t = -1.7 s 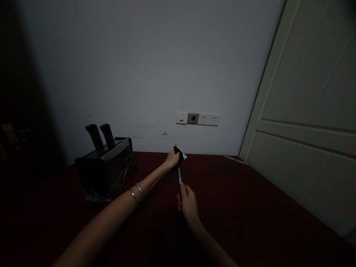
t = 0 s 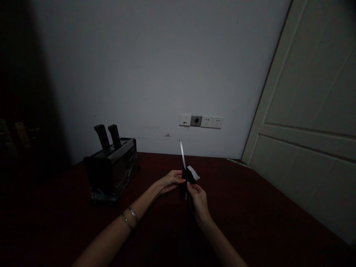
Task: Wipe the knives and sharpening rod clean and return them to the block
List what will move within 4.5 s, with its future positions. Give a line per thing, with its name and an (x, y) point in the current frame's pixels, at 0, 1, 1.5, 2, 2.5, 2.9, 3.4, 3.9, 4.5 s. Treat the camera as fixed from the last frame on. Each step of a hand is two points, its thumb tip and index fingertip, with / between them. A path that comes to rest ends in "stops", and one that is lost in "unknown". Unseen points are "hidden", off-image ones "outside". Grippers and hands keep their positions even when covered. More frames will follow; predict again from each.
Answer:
black-handled steel sharpening rod: (186, 172) (187, 178) (181, 177) (186, 174) (185, 175) (188, 179) (183, 177) stops
black and white wiping cloth: (189, 178) (187, 162) (171, 146) (187, 176) (187, 178) (189, 177) (180, 157) (176, 149) (176, 170)
left hand: (186, 182)/(190, 176) (188, 160)/(188, 162) (172, 142)/(173, 144) (183, 176)/(187, 175) (188, 182)/(188, 179) (192, 173)/(191, 175) (181, 153)/(180, 155) (177, 143)/(176, 146) (177, 165)/(177, 166)
right hand: (187, 182)/(189, 187) (187, 181)/(186, 191) (183, 184)/(183, 195) (188, 181)/(188, 189) (187, 183)/(186, 191) (190, 181)/(189, 190) (185, 183)/(184, 193) (184, 183)/(184, 194) (185, 183)/(186, 191)

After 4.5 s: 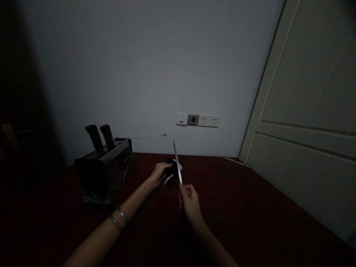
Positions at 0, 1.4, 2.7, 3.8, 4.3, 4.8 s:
black-handled steel sharpening rod: (180, 176) (186, 165) (182, 166) (182, 168) (179, 165) (186, 165)
black and white wiping cloth: (172, 170) (174, 168) (178, 182) (166, 169) (179, 181) (175, 180)
left hand: (173, 165)/(173, 166) (175, 168)/(175, 165) (178, 181)/(181, 179) (166, 168)/(168, 167) (179, 186)/(183, 180) (174, 178)/(175, 178)
right hand: (181, 184)/(182, 191) (185, 180)/(181, 183) (186, 179)/(185, 188) (187, 182)/(179, 181) (181, 186)/(182, 182) (186, 183)/(182, 188)

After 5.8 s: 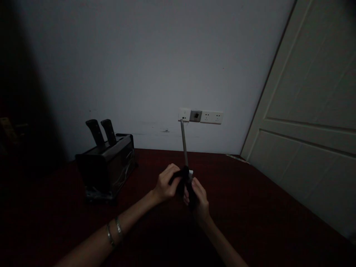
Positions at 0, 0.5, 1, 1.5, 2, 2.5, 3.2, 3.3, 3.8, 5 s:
black and white wiping cloth: (181, 179) (186, 178) (181, 179) (187, 183) (178, 177) (185, 181) (173, 170) (172, 168) (181, 178) (176, 175)
left hand: (180, 177)/(183, 176) (182, 183)/(188, 176) (179, 179)/(183, 177) (185, 187)/(191, 181) (178, 175)/(179, 175) (183, 185)/(190, 179) (173, 167)/(173, 170) (172, 166)/(172, 168) (182, 178)/(184, 176) (177, 170)/(176, 175)
right hand: (191, 182)/(188, 186) (186, 183)/(184, 180) (187, 182)/(184, 183) (190, 185)/(189, 185) (189, 183)/(186, 188) (185, 182)/(181, 177) (194, 179)/(185, 179) (190, 181)/(186, 180) (183, 184)/(182, 177) (184, 183)/(183, 189)

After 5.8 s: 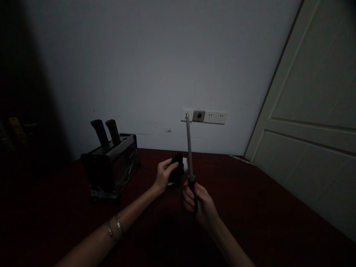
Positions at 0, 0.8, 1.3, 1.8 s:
black-handled steel sharpening rod: (190, 165) (185, 160) (184, 149) (158, 121)
black and white wiping cloth: (177, 169) (177, 192) (172, 186) (156, 171)
left hand: (178, 162)/(178, 166) (177, 198)/(182, 180) (164, 187)/(179, 170) (151, 138)/(164, 123)
right hand: (194, 185)/(186, 186) (187, 172)/(181, 172) (182, 152)/(177, 156) unknown

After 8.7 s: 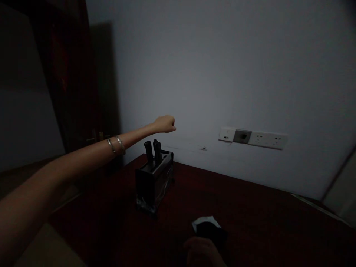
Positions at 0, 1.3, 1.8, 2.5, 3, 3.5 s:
black and white wiping cloth: (210, 231) (210, 231) (228, 208) outside outside outside
left hand: (175, 130)/(173, 129) (220, 211)/(221, 212) (232, 186)/(228, 183) outside outside outside
right hand: (192, 242)/(185, 246) (249, 240)/(239, 214) (251, 227)/(243, 214) outside outside outside

